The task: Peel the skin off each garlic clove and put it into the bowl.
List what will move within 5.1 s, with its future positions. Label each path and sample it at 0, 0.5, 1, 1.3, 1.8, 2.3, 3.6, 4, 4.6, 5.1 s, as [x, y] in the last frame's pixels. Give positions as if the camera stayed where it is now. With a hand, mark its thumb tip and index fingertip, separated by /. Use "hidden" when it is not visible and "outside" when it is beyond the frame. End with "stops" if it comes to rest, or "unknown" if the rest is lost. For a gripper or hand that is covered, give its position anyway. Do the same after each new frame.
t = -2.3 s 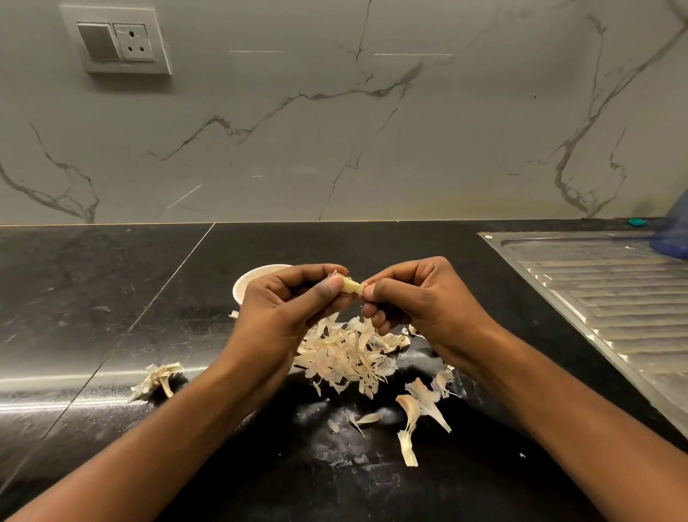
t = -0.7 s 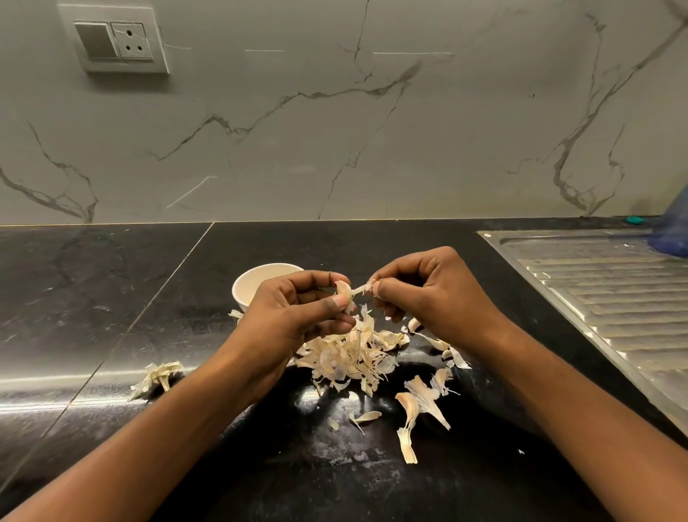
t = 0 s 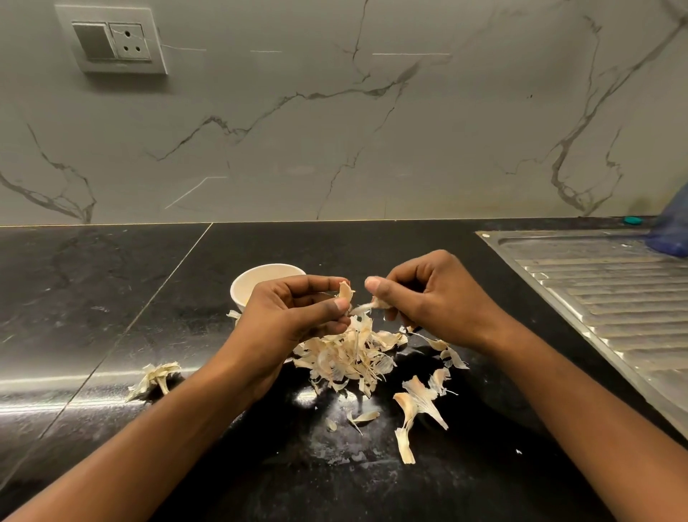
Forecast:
left hand: [343, 309]/[344, 286] [348, 314]/[345, 294] [346, 314]/[343, 297] [347, 310]/[344, 293] [343, 307]/[346, 292] [343, 296]/[353, 289] [335, 291]/[350, 285] [341, 307]/[345, 284] [348, 311]/[343, 276] [347, 306]/[348, 289]
right hand: [373, 282]/[383, 308] [362, 296]/[362, 303] [365, 301]/[356, 306] [368, 296]/[357, 302] [371, 292]/[356, 298] [369, 286]/[359, 297] [367, 294]/[367, 291] [357, 316]/[361, 296] [366, 301]/[356, 291] [363, 290]/[354, 292]

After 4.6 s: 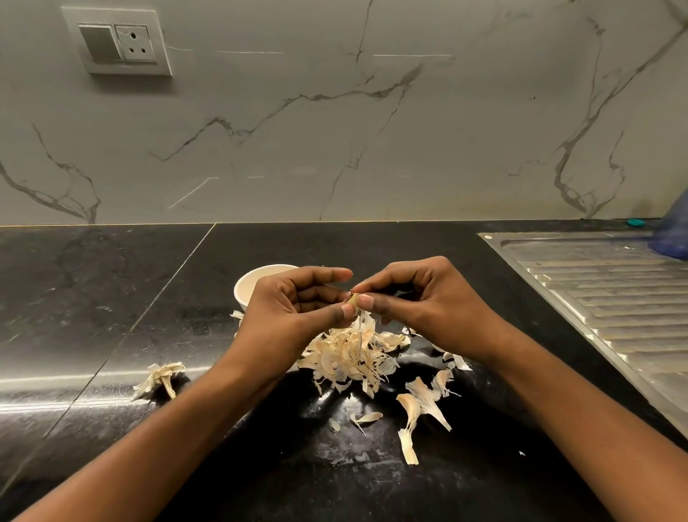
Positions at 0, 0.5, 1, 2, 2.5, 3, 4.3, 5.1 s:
garlic clove: [354, 301] [351, 299] [334, 279] [343, 296] [304, 293] [270, 290] hidden hidden
garlic clove: [440, 346] [440, 346] [440, 346] [440, 346] [440, 346] [440, 346] [399, 301] [360, 294]
left hand: [352, 312]/[347, 277] [351, 307]/[352, 290] [326, 281]/[334, 272] [336, 293]/[340, 286] [280, 258]/[276, 252] [276, 278]/[271, 282] [366, 322]/[368, 311] [351, 302]/[355, 293]
right hand: [369, 302]/[360, 292] [366, 291]/[358, 293] [376, 295]/[370, 285] [391, 277]/[390, 271] [377, 306]/[372, 322] [385, 325]/[370, 312] [409, 286]/[398, 277] [377, 303]/[368, 287]

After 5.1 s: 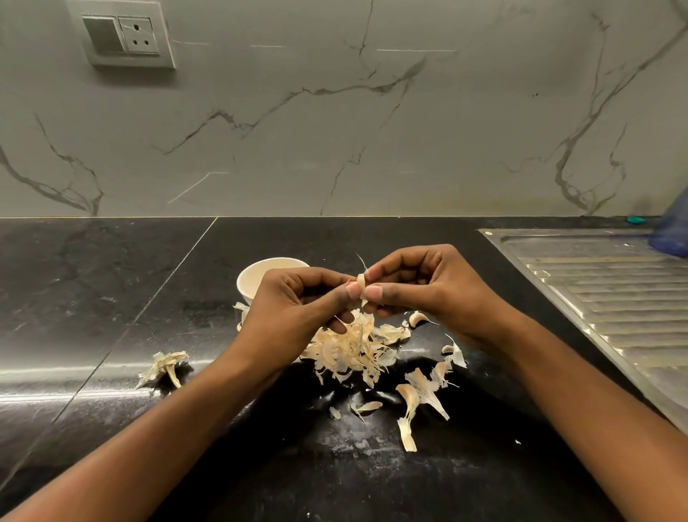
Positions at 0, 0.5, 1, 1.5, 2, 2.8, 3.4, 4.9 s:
garlic clove: [361, 286] [356, 297] [351, 299] [353, 295] [352, 299] [354, 282] [377, 263] [362, 285]
left hand: [353, 294]/[357, 285] [349, 293]/[358, 289] [344, 294]/[352, 295] [347, 296]/[354, 297] [346, 292]/[351, 292] [342, 287]/[342, 284] [401, 350]/[404, 340] [366, 308]/[356, 289]
right hand: [378, 296]/[369, 280] [371, 294]/[363, 280] [365, 296]/[359, 284] [353, 312]/[356, 283] [353, 313]/[350, 285] [368, 295]/[359, 275] [386, 274]/[377, 252] [370, 293]/[364, 283]

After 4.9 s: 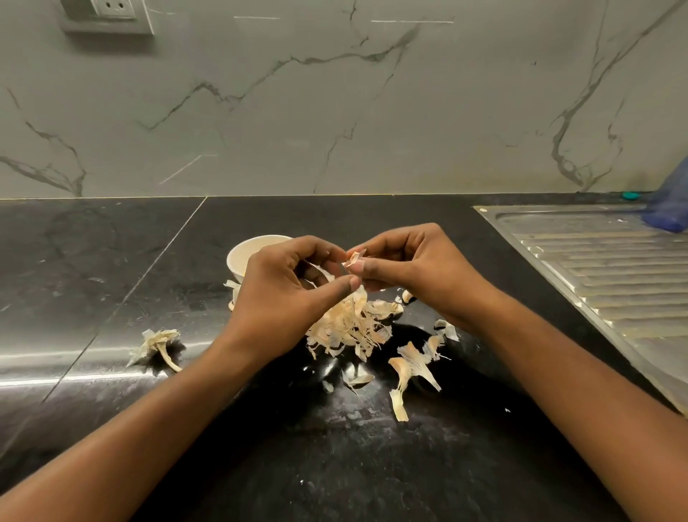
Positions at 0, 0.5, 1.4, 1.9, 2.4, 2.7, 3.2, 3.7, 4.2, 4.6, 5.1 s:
garlic clove: [354, 260] [345, 262] [346, 254] [346, 257] [349, 260] [345, 256] [311, 236] [337, 252] [343, 252] [346, 258] [347, 256]
left hand: [358, 283]/[348, 264] [340, 269]/[337, 258] [332, 266]/[341, 251] [332, 266]/[341, 255] [347, 279]/[346, 255] [339, 271]/[342, 254] [307, 244]/[314, 232] [324, 255]/[330, 246] [327, 257]/[332, 240] [332, 263]/[338, 259] [333, 261]/[346, 262]

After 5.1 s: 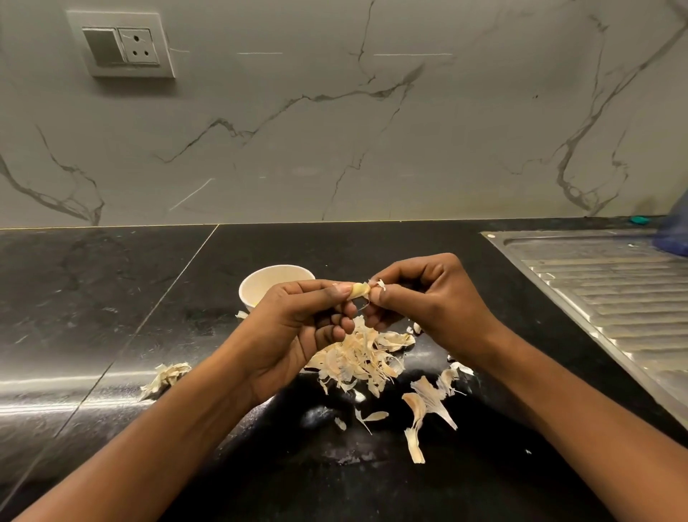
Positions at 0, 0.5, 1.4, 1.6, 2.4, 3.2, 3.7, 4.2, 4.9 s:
garlic clove: [359, 290] [365, 290] [349, 300] [342, 289] [349, 286] [361, 299] [358, 298] [354, 291] [309, 270]
left hand: [345, 295]/[358, 295] [354, 301]/[357, 285] [339, 294]/[348, 293] [333, 284]/[345, 282] [340, 293]/[345, 279] [345, 299]/[354, 292] [345, 296]/[351, 292] [354, 304]/[358, 290] [310, 275]/[311, 263]
right hand: [378, 292]/[370, 293] [379, 290]/[369, 294] [377, 294]/[369, 301] [384, 287]/[378, 297] [361, 308]/[367, 296] [374, 297]/[374, 302] [365, 311]/[367, 296] [371, 295]/[365, 297] [386, 304]/[374, 295]

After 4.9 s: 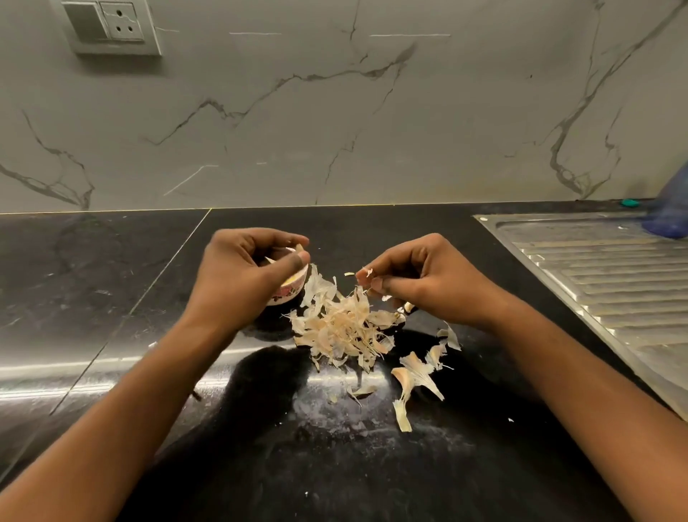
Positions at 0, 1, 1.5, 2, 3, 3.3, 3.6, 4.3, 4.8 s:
garlic clove: [409, 307] [392, 267] [347, 263] [347, 269] [348, 287] [349, 281] [347, 275] stops
left hand: [301, 255]/[302, 243] [340, 276]/[341, 265] [338, 274]/[340, 256] [340, 278]/[343, 263] [343, 297]/[347, 286] [348, 288]/[345, 277] [348, 279]/[342, 268] [336, 280]/[338, 264] [340, 285]/[339, 270]
right hand: [377, 283]/[366, 274] [392, 275]/[387, 269] [364, 273]/[355, 262] [363, 274]/[352, 271] [348, 288]/[351, 297] [347, 282]/[345, 285] [352, 269]/[342, 274] [361, 274]/[353, 265] [358, 273]/[355, 273]

